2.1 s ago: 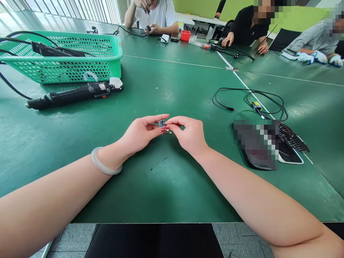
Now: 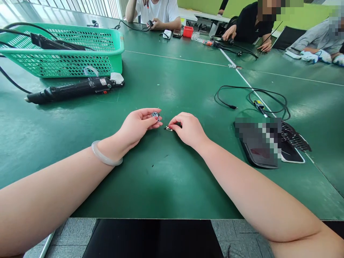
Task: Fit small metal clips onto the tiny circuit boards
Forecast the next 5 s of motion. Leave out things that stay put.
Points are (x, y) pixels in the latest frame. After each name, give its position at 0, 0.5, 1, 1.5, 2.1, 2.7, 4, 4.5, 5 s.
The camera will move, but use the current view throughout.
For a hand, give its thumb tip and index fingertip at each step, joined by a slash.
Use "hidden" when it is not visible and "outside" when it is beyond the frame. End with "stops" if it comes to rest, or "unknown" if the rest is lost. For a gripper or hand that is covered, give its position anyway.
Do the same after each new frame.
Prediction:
tiny circuit board: (155, 115) (161, 121) (165, 128) (164, 126) (158, 116) (162, 122) (165, 126) (161, 119) (164, 124)
left hand: (160, 117)/(161, 111) (164, 121)/(167, 115) (167, 125)/(171, 127) (164, 125)/(169, 126) (157, 116)/(161, 113) (161, 120)/(168, 119) (167, 124)/(169, 125) (158, 117)/(164, 116) (164, 122)/(168, 121)
right hand: (171, 125)/(169, 129) (175, 118)/(171, 123) (172, 121)/(166, 130) (173, 121)/(165, 129) (172, 128)/(170, 132) (171, 129)/(170, 134) (172, 120)/(167, 123) (170, 126)/(167, 126) (174, 119)/(169, 122)

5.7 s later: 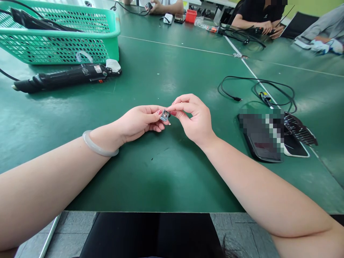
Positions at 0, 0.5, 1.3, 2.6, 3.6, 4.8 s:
tiny circuit board: (165, 115) (158, 109) (163, 111) (164, 111) (159, 109) (160, 111)
left hand: (165, 114)/(169, 116) (157, 108)/(162, 103) (162, 112)/(161, 108) (170, 114)/(165, 108) (165, 114)/(160, 106) (167, 116)/(167, 106)
right hand: (174, 108)/(164, 112) (165, 119)/(165, 120) (172, 110)/(170, 114) (170, 106)/(175, 112) (174, 120)/(173, 126) (176, 120)/(175, 125)

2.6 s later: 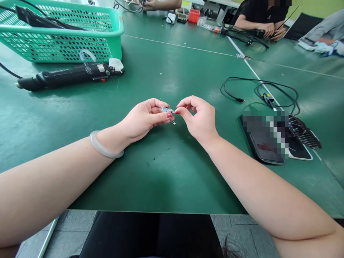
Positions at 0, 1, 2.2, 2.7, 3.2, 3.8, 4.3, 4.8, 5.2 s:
small metal clip: (173, 123) (173, 120) (172, 123) (173, 111) (172, 114) (172, 114) (172, 112) hidden hidden
left hand: (173, 114)/(167, 108) (168, 114)/(162, 105) (170, 116)/(169, 106) (169, 118)/(169, 102) (171, 120)/(171, 101) (172, 121)/(171, 102) (172, 118)/(169, 101) (172, 120)/(170, 102) (172, 120)/(171, 103)
right hand: (173, 106)/(177, 112) (176, 119)/(175, 126) (178, 120)/(177, 125) (183, 107)/(179, 114) (176, 111)/(174, 118) (177, 111)/(174, 118) (177, 111)/(172, 113) (175, 113)/(173, 118) (175, 114)/(173, 117)

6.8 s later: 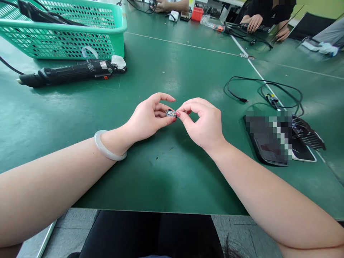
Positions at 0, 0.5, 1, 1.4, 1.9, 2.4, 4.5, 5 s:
left hand: (177, 120)/(174, 103) (177, 120)/(173, 102) (177, 122)/(175, 105) (175, 124)/(176, 114) (173, 124)/(174, 108) (174, 116)/(175, 103) unknown
right hand: (180, 111)/(178, 116) (173, 118)/(171, 111) (172, 119)/(171, 115) (175, 119)/(171, 116) (176, 117)/(174, 114) (174, 115)/(173, 113) (178, 111)/(175, 113) (179, 112)/(176, 116)

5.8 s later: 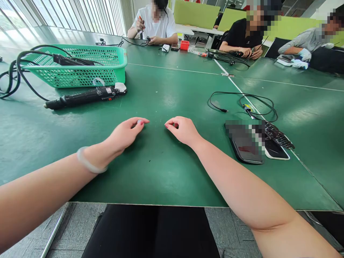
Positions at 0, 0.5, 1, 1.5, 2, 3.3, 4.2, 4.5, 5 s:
tiny circuit board: hidden (152, 113) (154, 117) (161, 121) (162, 121) (163, 122) (164, 120) (164, 121) (156, 116)
left hand: (143, 122)/(146, 123) (155, 111)/(160, 112) (157, 116)/(161, 113) (164, 126)/(167, 119) (167, 129)/(169, 118) (164, 126)/(169, 117) (163, 125)/(168, 116) (164, 126)/(170, 118) (160, 119)/(161, 113)

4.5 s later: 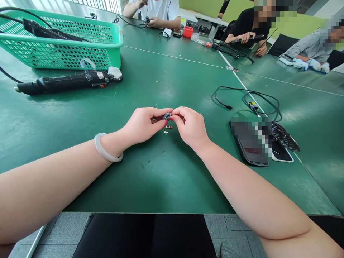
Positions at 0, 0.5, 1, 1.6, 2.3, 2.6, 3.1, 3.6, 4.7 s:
tiny circuit board: (167, 116) (158, 110) (158, 110) (162, 114) (165, 118) (165, 120) (160, 111) (163, 117) (164, 117)
left hand: (167, 122)/(174, 113) (162, 113)/(163, 106) (159, 109)/(158, 107) (165, 116)/(164, 109) (168, 124)/(166, 115) (168, 125)/(168, 117) (163, 111)/(163, 109) (166, 118)/(167, 113) (165, 117)/(168, 113)
right hand: (172, 115)/(171, 120) (169, 125)/(167, 125) (170, 124)/(167, 129) (171, 118)/(169, 121) (172, 117)/(167, 120) (171, 116)/(164, 120) (176, 119)/(170, 118) (171, 122)/(171, 126) (173, 122)/(172, 126)

